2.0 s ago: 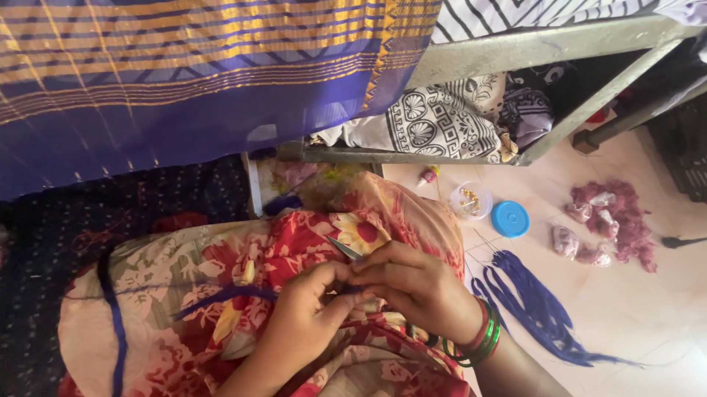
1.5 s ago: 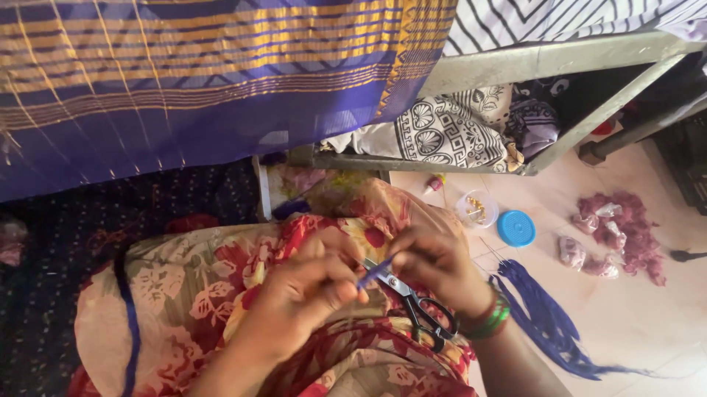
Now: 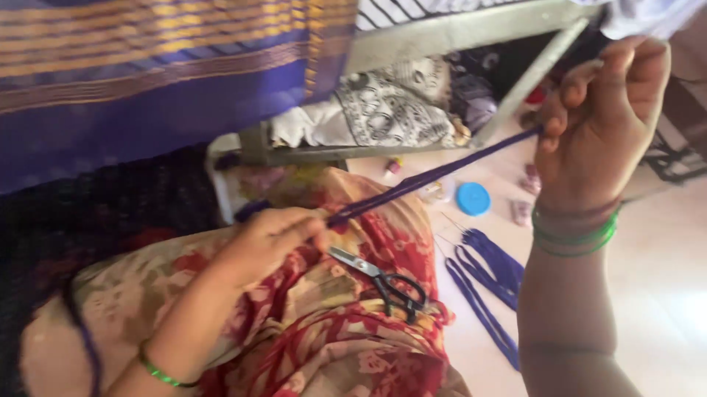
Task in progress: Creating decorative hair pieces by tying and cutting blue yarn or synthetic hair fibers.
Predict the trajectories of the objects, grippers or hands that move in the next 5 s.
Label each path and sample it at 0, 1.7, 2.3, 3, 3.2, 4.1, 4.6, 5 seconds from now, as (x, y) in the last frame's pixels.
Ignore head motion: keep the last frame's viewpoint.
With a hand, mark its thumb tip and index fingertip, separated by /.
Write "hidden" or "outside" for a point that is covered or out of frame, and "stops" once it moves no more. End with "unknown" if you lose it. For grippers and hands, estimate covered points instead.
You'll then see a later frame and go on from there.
blue thread bundle: (431, 176) (624, 244) (499, 281) hidden hidden hidden hidden hidden
blue thread bundle: (81, 329) hidden hidden (75, 337) (147, 282) (337, 250) (351, 245) (341, 265)
purple plastic comb: hidden hidden hidden hidden hidden hidden (419, 203) (392, 210)
left hand: (318, 227)/(323, 243) (315, 158)/(310, 152) (162, 238)/(153, 227) (139, 343)/(134, 343) (195, 307)/(190, 305) (315, 263)/(310, 263) (314, 261)/(315, 278) (303, 283)/(307, 300)
right hand: (628, 50)/(610, 66) outside (486, 264)/(491, 268) (265, 275)/(240, 251) (237, 311)/(211, 287) (420, 283)/(425, 271) (426, 229)/(432, 224) (427, 238)/(431, 235)

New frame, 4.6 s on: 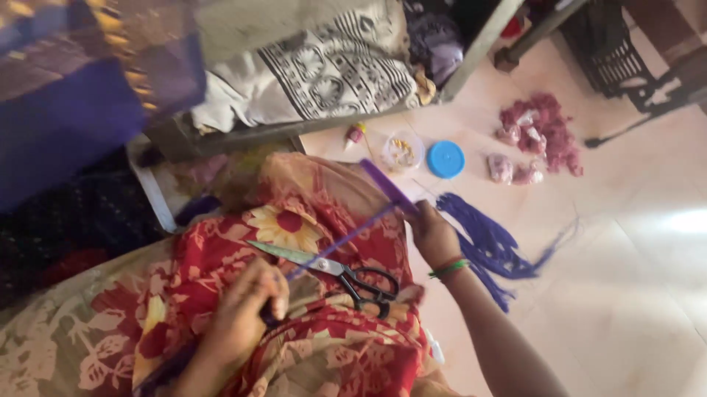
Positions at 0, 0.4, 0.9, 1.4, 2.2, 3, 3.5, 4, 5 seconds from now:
blue thread bundle: (309, 261) (305, 277) (297, 283) (287, 280) (288, 282) (273, 291) (136, 336) (37, 382) (135, 367)
purple plastic comb: (392, 190) (365, 197) (346, 216) (367, 206) (364, 216) (425, 227) stops
left hand: (270, 277)/(274, 296) (265, 296)/(271, 314) (242, 300)/(246, 320) (237, 300)/(242, 323) (229, 296)/(235, 320) (223, 297)/(228, 324) outside outside (270, 287)/(268, 282)
right hand: (402, 217)/(409, 211) (405, 224)/(409, 220) (403, 225)/(397, 213) (406, 229)/(404, 221) (403, 240)/(404, 224) (340, 261)/(334, 240) (294, 272)/(296, 282) (258, 229)/(262, 237) (307, 271)/(309, 270)

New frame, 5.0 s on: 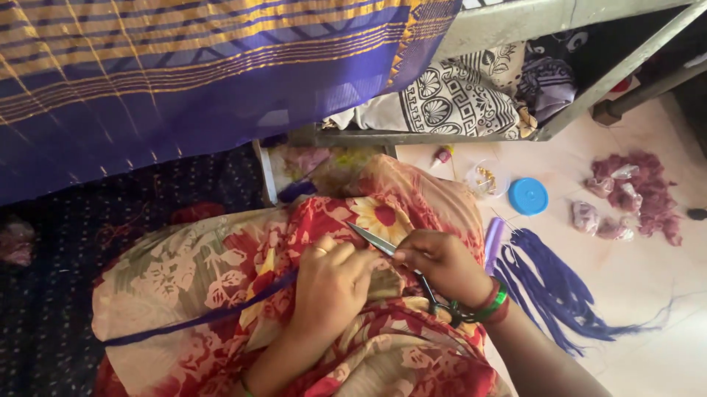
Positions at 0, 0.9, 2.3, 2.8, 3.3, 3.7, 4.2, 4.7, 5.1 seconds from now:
blue thread bundle: (254, 300) (316, 242) (282, 293) (362, 255) (421, 223) (402, 226) (323, 253) (270, 288) (255, 300)
black-handled scissors: (409, 265) (452, 281) (426, 237) stops
long metal needle: hidden hidden hidden hidden hidden hidden (487, 157) (423, 221) (405, 243)
left hand: (372, 262)/(370, 257) (327, 201)/(318, 168) (411, 273)/(415, 217) (442, 239)/(450, 227) (433, 223)/(424, 220) (415, 225)/(409, 221) (400, 220)/(395, 217) (396, 225)/(396, 220) (391, 242)/(391, 239)
right hand: (400, 257)/(399, 258) (468, 337)/(466, 328) (425, 275)/(417, 248) (461, 237)/(459, 230) (505, 176)/(504, 176) (502, 180)/(495, 178) (508, 161)/(499, 155) (450, 231)/(439, 219) (409, 256)/(409, 248)

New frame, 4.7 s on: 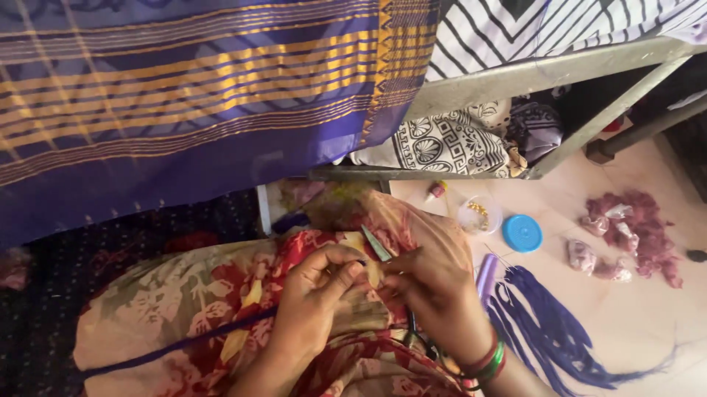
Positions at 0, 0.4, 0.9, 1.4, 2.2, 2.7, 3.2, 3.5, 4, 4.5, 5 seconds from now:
blue thread bundle: (221, 330) (202, 343) (201, 347) (205, 345) (221, 345) (426, 273) (306, 266) (306, 266) (360, 266) (337, 298) (347, 283)
long metal needle: (381, 266) (360, 288) (355, 298) (360, 332) (356, 315) (359, 330) (258, 316) (315, 256) (419, 227) (384, 266) (365, 254)
left hand: (355, 268)/(356, 262) (346, 286)/(347, 283) (344, 296)/(340, 292) (345, 310)/(345, 303) (356, 316)/(358, 303) (363, 344)/(367, 325) (218, 234)/(265, 249) (290, 179)/(309, 186) (297, 218)/(368, 224) (300, 232)/(314, 216) (355, 239)/(353, 240)
right hand: (407, 276)/(396, 264) (363, 302)/(365, 293) (358, 311)/(358, 302) (364, 315)/(356, 301) (369, 299)/(361, 279) (557, 172)/(558, 171) (341, 257)/(338, 246) (401, 200)/(401, 174) (442, 243)/(437, 241) (415, 231)/(401, 234) (384, 263)/(360, 244)

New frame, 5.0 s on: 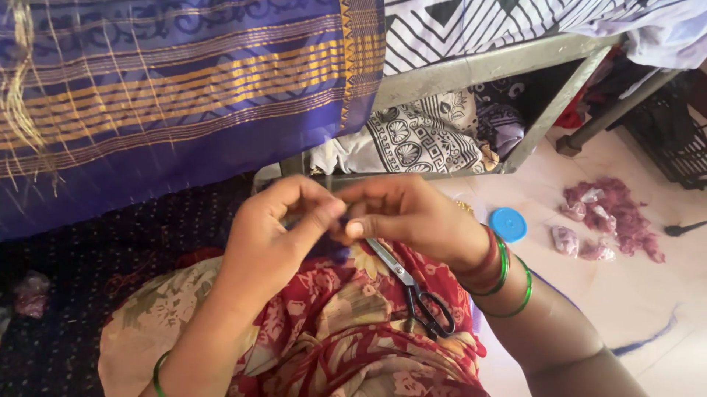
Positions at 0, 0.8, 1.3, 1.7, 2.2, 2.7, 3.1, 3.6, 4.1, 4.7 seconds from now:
blue thread bundle: (331, 243) (378, 275) (395, 272) (413, 277) (381, 284) (365, 286) (371, 299) (348, 307) (322, 312) (328, 299)
purple plastic comb: (476, 314) (476, 314) (467, 273) (428, 248) (476, 213) (480, 217) (431, 223) (416, 244) (463, 230) (432, 238)
long metal needle: (344, 218) (372, 246) (382, 256) (414, 267) (377, 272) (359, 271) (367, 289) hidden hidden hidden
left hand: (334, 206)/(333, 209) (369, 282)/(368, 284) (391, 281)/(393, 288) (407, 291)/(406, 300) (372, 286)/(368, 295) (352, 286)/(348, 300) (360, 302)/(355, 309) (335, 317)/(332, 312) (303, 315)/(301, 305) (305, 319)/(310, 305)
right hand: (358, 221)/(339, 211) (492, 271)/(490, 265) (463, 305)/(480, 292) (461, 277)/(460, 266) (470, 249)/(476, 251) (492, 250)/(494, 248) (447, 261)/(457, 252) (464, 269)/(465, 261) (467, 275)/(469, 267) (495, 252)/(494, 248)

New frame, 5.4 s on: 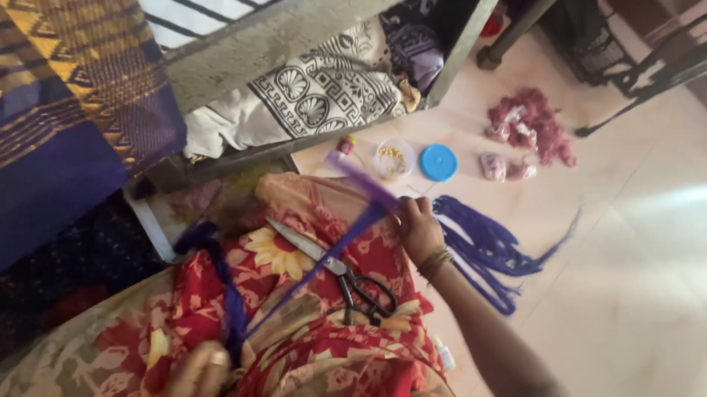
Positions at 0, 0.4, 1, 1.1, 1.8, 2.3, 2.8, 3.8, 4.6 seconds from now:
blue thread bundle: (243, 331) (241, 331) (237, 332) (232, 332) (236, 337) (235, 333) (229, 335) (228, 337) (221, 336)
purple plastic comb: (367, 185) (358, 196) (358, 188) (408, 159) (397, 195) (359, 178) (378, 178) (364, 196) (404, 185)
long metal needle: hidden hidden (210, 333) (207, 333) (211, 332) (206, 326) (197, 328) (199, 328) (183, 340)
right hand: (388, 229)/(395, 217) (398, 224)/(401, 205) (395, 224)/(395, 217) (413, 201)/(416, 200) (416, 215)/(412, 207) (390, 217)/(397, 208) (391, 216)/(402, 202) (386, 233)/(382, 221) (421, 208)/(420, 211)

